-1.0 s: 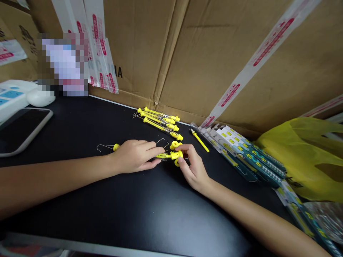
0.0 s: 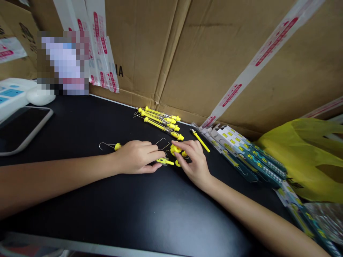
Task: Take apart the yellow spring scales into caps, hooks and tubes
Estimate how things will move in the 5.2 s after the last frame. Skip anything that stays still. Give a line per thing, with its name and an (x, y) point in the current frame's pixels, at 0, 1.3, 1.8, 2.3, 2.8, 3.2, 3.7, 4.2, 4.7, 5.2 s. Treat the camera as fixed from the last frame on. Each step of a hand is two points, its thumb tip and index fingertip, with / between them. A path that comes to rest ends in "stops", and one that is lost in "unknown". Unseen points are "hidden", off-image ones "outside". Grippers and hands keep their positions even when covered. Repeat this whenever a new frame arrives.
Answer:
clear plastic scale tube: (144, 156) (142, 155) (143, 155) (142, 153) (142, 153) (143, 153) (160, 153) (169, 148) stops
yellow slotted adjuster stem: (166, 161) (165, 161) (165, 160) (165, 157) (164, 157) (165, 158) (179, 155) (189, 148) stops
metal wire hook: (105, 146) (104, 145) (104, 146) (103, 146) (103, 146) (103, 145) (116, 146) hidden hidden hidden
small metal coil spring: hidden hidden hidden hidden hidden hidden (163, 154) (175, 148) stops
left hand: (160, 162)/(163, 157) (160, 161)/(162, 155) (160, 161)/(163, 156) (159, 159)/(162, 153) (159, 159)/(162, 153) (159, 159)/(165, 150) (158, 157)/(165, 148) (158, 154)/(160, 149) (160, 155)/(162, 149) (149, 155)/(165, 148)
right hand: (176, 153)/(172, 143) (171, 165)/(169, 156) (170, 164)/(169, 158) (175, 161)/(176, 158) (172, 156)/(170, 151) (173, 164)/(170, 155) (179, 158)/(178, 156) (199, 146)/(195, 148) stops

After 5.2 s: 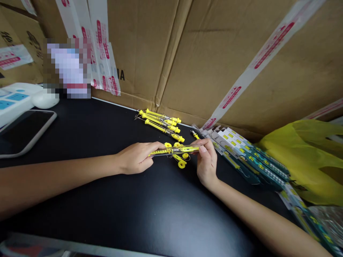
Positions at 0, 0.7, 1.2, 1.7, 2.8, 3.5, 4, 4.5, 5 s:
clear plastic scale tube: (170, 151) (175, 149) (177, 150) (183, 148) (231, 130) (196, 139) (200, 139) (199, 144) (199, 144)
yellow slotted adjuster stem: (190, 149) (192, 146) (190, 150) (190, 146) (194, 151) (186, 155) (180, 162) (178, 163) (173, 168)
thin yellow plastic rod: (159, 152) (161, 151) (162, 150) (159, 150) (157, 151) (159, 155) (159, 156) (157, 155) (161, 166)
small metal coil spring: (177, 151) (178, 149) (178, 150) (177, 148) (178, 149) (179, 155) (179, 157) (175, 158) (167, 167)
left hand: (150, 157)/(166, 150) (155, 156)/(170, 145) (161, 153)/(171, 146) (161, 156)/(169, 145) (160, 153)/(162, 154) (160, 158)/(162, 157) (159, 159)/(162, 158) (159, 157)/(159, 158) (163, 168)/(167, 163)
right hand: (200, 146)/(195, 149) (204, 143)/(199, 147) (200, 144)/(195, 146) (199, 142)/(199, 141) (237, 123)/(222, 125) (194, 142)/(197, 137) (193, 140)/(190, 140) (179, 165)/(179, 166) (172, 172)/(174, 173)

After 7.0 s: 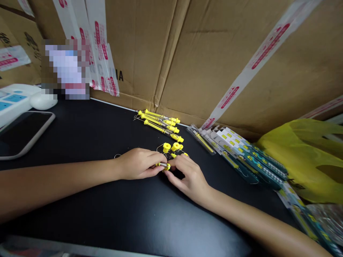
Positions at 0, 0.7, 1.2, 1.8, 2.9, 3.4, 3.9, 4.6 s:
right hand: (167, 171)/(168, 170) (169, 172)/(172, 174) (172, 169)/(172, 176) (174, 169)/(173, 176) (166, 173)/(169, 167) (168, 169)/(172, 174) (169, 170)/(172, 180) (172, 167)/(173, 183)

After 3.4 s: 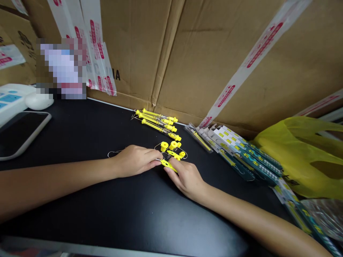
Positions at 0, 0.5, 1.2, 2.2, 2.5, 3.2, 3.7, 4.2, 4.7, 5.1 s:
yellow slotted adjuster stem: (168, 166) (166, 164) (166, 164) (172, 155) (172, 152) stops
thin yellow plastic rod: hidden hidden hidden hidden hidden (154, 157) (158, 168) (166, 181) (170, 164) (161, 169)
metal wire hook: (113, 153) (112, 154) (112, 154) (112, 153) (112, 153) (112, 153) (132, 147) (153, 215) (167, 186) (176, 167)
small yellow end cap: hidden hidden hidden hidden hidden hidden (141, 145) (168, 176) hidden hidden
left hand: (160, 162)/(159, 160) (159, 163)/(159, 162) (159, 163)/(158, 163) (159, 164)/(159, 162) (159, 163)/(161, 160) (153, 160)/(162, 154) (157, 175)/(163, 175) (155, 214)/(154, 218) (153, 200)/(161, 181) (161, 173)/(169, 165)
right hand: (165, 168)/(170, 173) (167, 168)/(169, 178) (169, 165)/(171, 182) (174, 158)/(177, 164) (176, 152)/(179, 154) (173, 160)/(172, 159) (168, 170)/(164, 162) (169, 169)/(162, 162) (178, 160)/(177, 167) (172, 167)/(171, 171)

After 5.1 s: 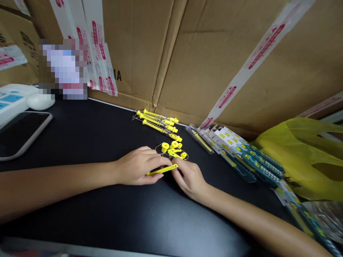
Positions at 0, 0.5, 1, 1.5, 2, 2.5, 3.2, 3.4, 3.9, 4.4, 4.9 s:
thin yellow plastic rod: (162, 170) (161, 150) (167, 174) (163, 174) (162, 177) (161, 168) (162, 170) (162, 170) (163, 170) (164, 171) (165, 173)
metal wire hook: (177, 168) (175, 162) (173, 168) (168, 176) (166, 180) (166, 164) (167, 166) (168, 165) (169, 165) (171, 166) (172, 168)
left hand: (162, 174)/(170, 166) (156, 153)/(167, 147) (162, 171)/(166, 170) (162, 173)/(176, 162) (164, 179)/(177, 165) (161, 167)/(169, 158) (159, 169)/(168, 160) (159, 169)/(172, 157) (159, 170)/(172, 159) (160, 171)/(172, 160) (161, 170)/(176, 161)
right hand: (173, 168)/(172, 172) (176, 167)/(175, 170) (175, 165)/(173, 172) (170, 169)/(170, 175) (171, 171)/(174, 180) (162, 178)/(164, 182) (164, 174)/(164, 185) (163, 176)/(161, 184) (162, 179)/(161, 186) (162, 175)/(161, 186) (163, 178)/(161, 188)

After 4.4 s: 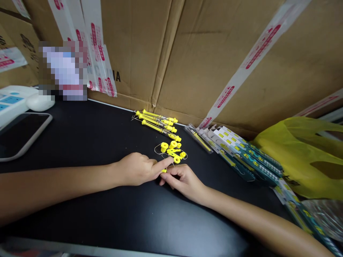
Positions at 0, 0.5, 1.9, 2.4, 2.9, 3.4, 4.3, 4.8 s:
left hand: (160, 171)/(171, 160) (160, 170)/(175, 161) (164, 174)/(175, 162) (163, 173)/(173, 161) (162, 172)/(173, 158) (162, 172)/(157, 175) stops
right hand: (161, 175)/(160, 186) (162, 177)/(160, 187) (161, 176)/(162, 196) (163, 177)/(164, 197) (165, 175)/(164, 198) (163, 177)/(165, 196) (162, 180)/(167, 198) (163, 178)/(167, 199)

